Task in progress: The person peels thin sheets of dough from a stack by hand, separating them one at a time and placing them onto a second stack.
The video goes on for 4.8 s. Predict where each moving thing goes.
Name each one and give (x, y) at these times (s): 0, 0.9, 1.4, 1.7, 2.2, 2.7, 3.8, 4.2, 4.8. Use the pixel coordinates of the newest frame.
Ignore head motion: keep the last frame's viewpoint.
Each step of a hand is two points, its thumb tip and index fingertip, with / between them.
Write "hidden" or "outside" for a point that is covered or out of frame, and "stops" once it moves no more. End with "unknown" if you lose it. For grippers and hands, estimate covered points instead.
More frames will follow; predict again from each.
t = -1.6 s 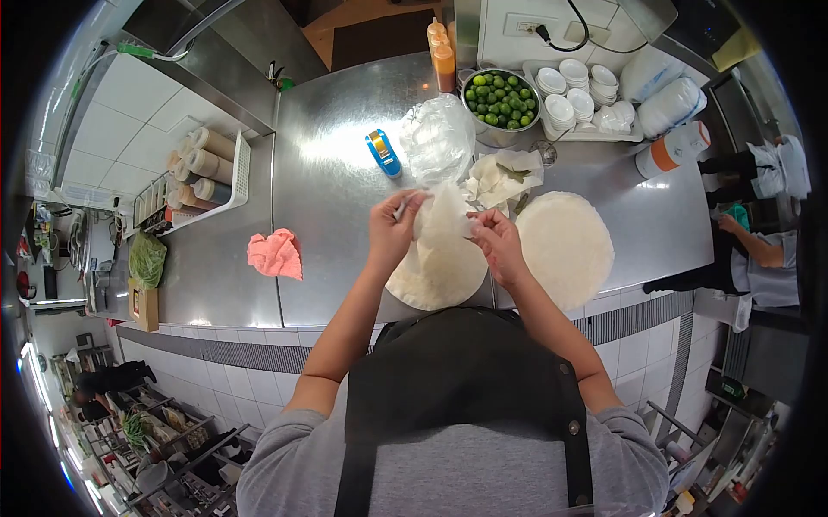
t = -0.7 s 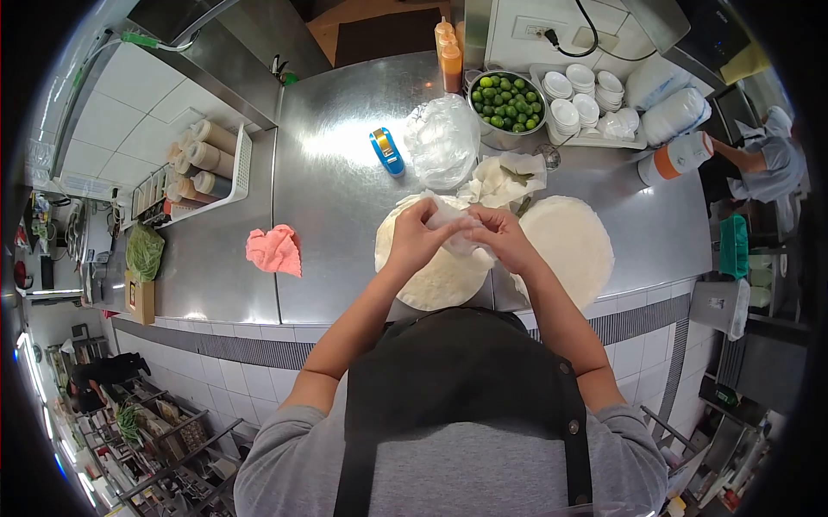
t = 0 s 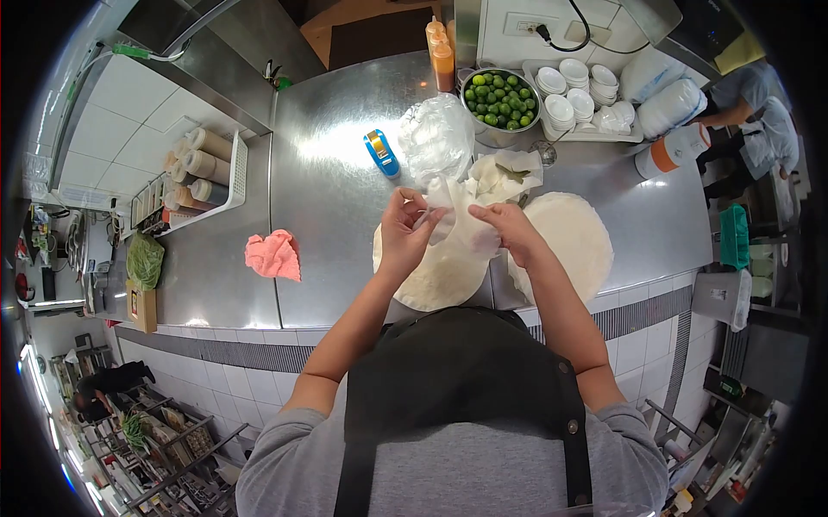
thin round dough sheet: (468, 233) (534, 229) (558, 229) (560, 251) (568, 254) (568, 255) (572, 255) (601, 274) (601, 274)
thin round dough sheet: (446, 226) (369, 189) (422, 231) (423, 235) (444, 235) (454, 243) (468, 231) (550, 291) (610, 222)
left hand: (439, 206)/(430, 219) (378, 199)/(375, 183) (392, 208)/(393, 191) (410, 215)/(411, 197) (431, 225)/(432, 207) (448, 227)/(450, 209) (469, 227)/(470, 207) (545, 288)/(562, 274) (563, 225)/(589, 219)
right hand: (474, 206)/(479, 223) (553, 193)/(551, 195) (609, 201)/(595, 202) (601, 252)/(599, 253) (591, 279)/(612, 260) (583, 296)/(599, 272) (544, 311)/(549, 302) (597, 263)/(623, 237) (640, 276)/(645, 264)

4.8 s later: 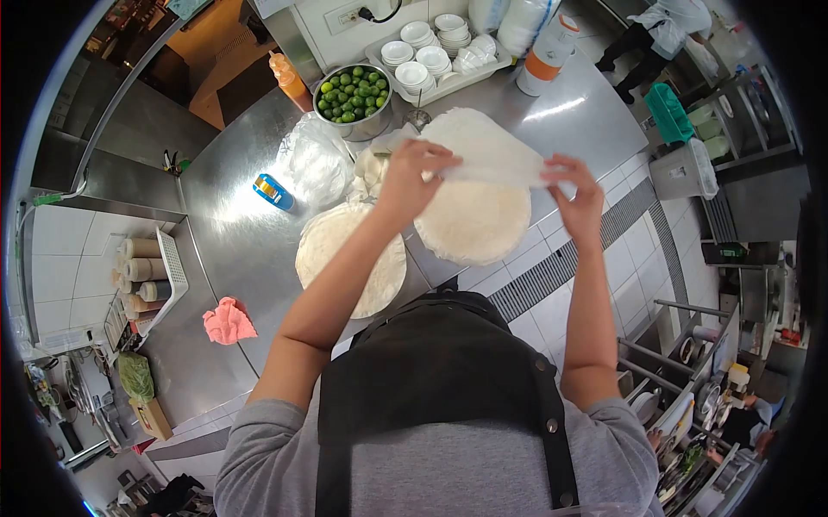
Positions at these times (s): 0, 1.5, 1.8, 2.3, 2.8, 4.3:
thin round dough sheet: (479, 151) (443, 209) stops
thin round dough sheet: (351, 258) (351, 258) (344, 264) (345, 262) (348, 260) (368, 248)
left hand: (436, 179)/(457, 160) (314, 283)/(291, 274) (322, 281)/(307, 272) (347, 272)/(341, 264) (339, 263)/(339, 259) (322, 260)/(319, 256)
right hand: (547, 188)/(543, 173) (405, 214)/(417, 175) (338, 268)/(328, 245) (343, 258)/(343, 257) (352, 264)/(352, 261) (366, 246)/(371, 244)

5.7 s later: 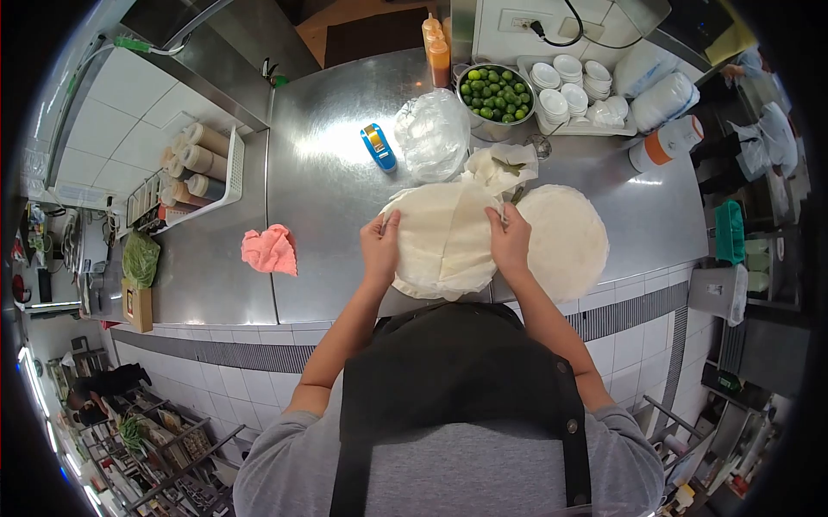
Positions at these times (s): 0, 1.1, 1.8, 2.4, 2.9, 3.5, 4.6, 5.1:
thin round dough sheet: (471, 237) (537, 248) (498, 244) (628, 195) (552, 241) stops
left hand: (397, 212)/(405, 216) (380, 235)/(386, 245) (463, 250)/(467, 228) (465, 241)/(465, 228) (426, 257)/(415, 228) (439, 260)/(429, 232) (428, 256)/(418, 249) (423, 227)/(420, 230)
right hand: (487, 211)/(493, 213) (595, 228)/(591, 229) (522, 224)/(527, 222) (590, 198)/(590, 195) (423, 230)/(422, 221) (426, 238)/(424, 215) (435, 211)/(441, 191) (424, 250)/(434, 245)

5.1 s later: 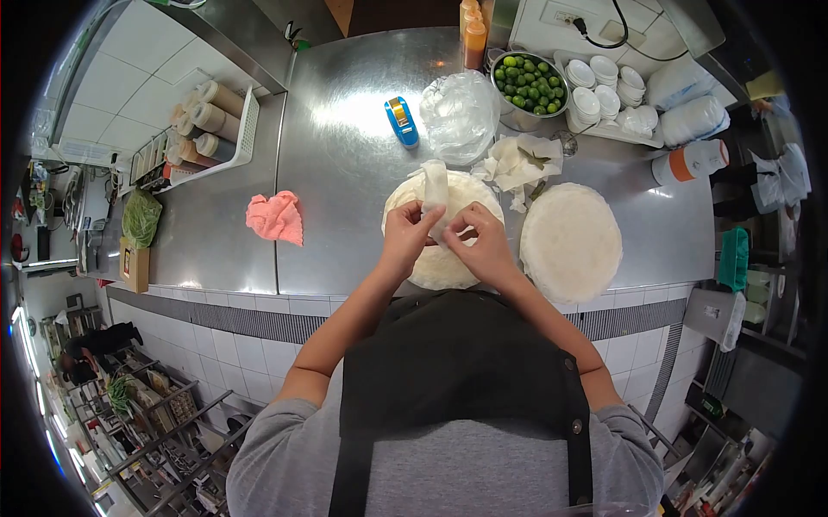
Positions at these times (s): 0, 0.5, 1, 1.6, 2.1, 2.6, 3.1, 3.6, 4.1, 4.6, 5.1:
thin round dough sheet: (437, 213) (459, 228) (459, 228) (458, 224) (464, 241) (451, 228) (467, 227) (478, 213) (472, 210) (470, 214) (470, 220)
left hand: (445, 211)/(441, 213) (431, 220)/(429, 210) (438, 208)/(431, 217) (436, 189)/(432, 195) (455, 209)/(458, 209) (439, 218)/(444, 221) (438, 190)/(456, 193) (456, 190)/(446, 199) (469, 202)/(461, 180) (466, 197)/(463, 195) (461, 193)/(464, 192)
right hand: (444, 234)/(454, 231) (484, 215)/(484, 220) (482, 206)/(482, 196) (484, 197)/(479, 201) (479, 201)/(476, 203) (443, 220)/(454, 180) (483, 194)/(479, 197) (521, 166)/(520, 170) (469, 197)/(478, 194) (470, 194)/(471, 191) (471, 197)/(483, 206)

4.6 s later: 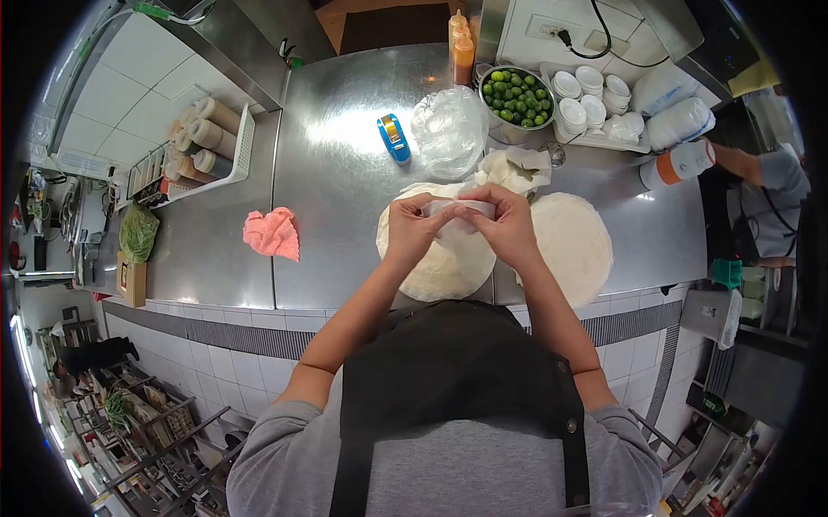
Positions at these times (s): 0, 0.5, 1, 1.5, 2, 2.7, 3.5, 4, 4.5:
thin round dough sheet: (461, 226) (461, 232) (454, 219) (452, 201) (458, 211) (467, 223) (468, 215) (464, 208) (487, 198)
thin round dough sheet: hidden hidden (445, 221) (441, 207) (447, 214) (455, 222) (453, 220) (452, 207) (462, 208)
left hand: (457, 209)/(454, 208) (452, 206)/(455, 205) (441, 203)/(436, 200) (410, 176)/(415, 180) (432, 197)/(438, 202) (458, 214)/(445, 203) (451, 206)/(433, 202) (448, 203)/(439, 213) (437, 204)/(423, 210)
right hand: (461, 207)/(461, 204) (461, 210)/(474, 218) (457, 214)/(477, 222) (483, 200)/(495, 206) (471, 195)/(465, 193) (477, 215)/(462, 209) (480, 202)/(481, 201) (477, 213)/(469, 198) (533, 194)/(521, 182)

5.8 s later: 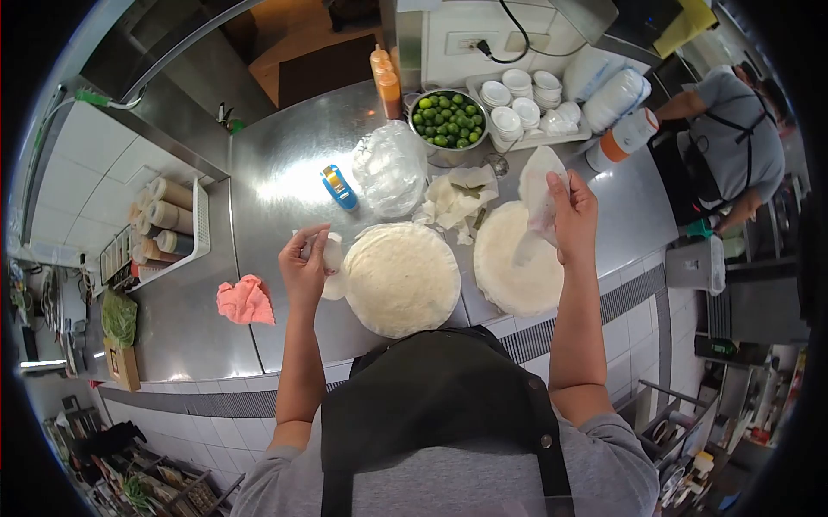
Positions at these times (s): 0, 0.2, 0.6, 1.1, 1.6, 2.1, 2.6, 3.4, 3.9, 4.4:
thin round dough sheet: (541, 204) (537, 213) (520, 254) (531, 255) (527, 258) (545, 267) (545, 267) hidden hidden hidden
thin round dough sheet: (330, 262) (368, 254) (379, 259) (409, 249) (415, 254) (532, 288) (573, 193) (535, 259) (527, 258) (527, 258)
left hand: (325, 234)/(328, 229) (337, 230)/(341, 224) (362, 226)/(366, 221) (390, 218)/(392, 213) (406, 222)/(408, 218) (542, 293)/(561, 273) (547, 215)/(544, 201) (504, 317)/(525, 294) (477, 322)/(494, 288) (354, 282)/(338, 272)
right hand: (552, 178)/(547, 190) (595, 178)/(585, 190) (560, 257)/(564, 250) (542, 271)/(568, 229) (548, 299)/(572, 263) (550, 274)/(558, 210) (612, 241)/(617, 241) (533, 302)/(533, 279) (549, 302)/(560, 308) (436, 278)/(447, 261)

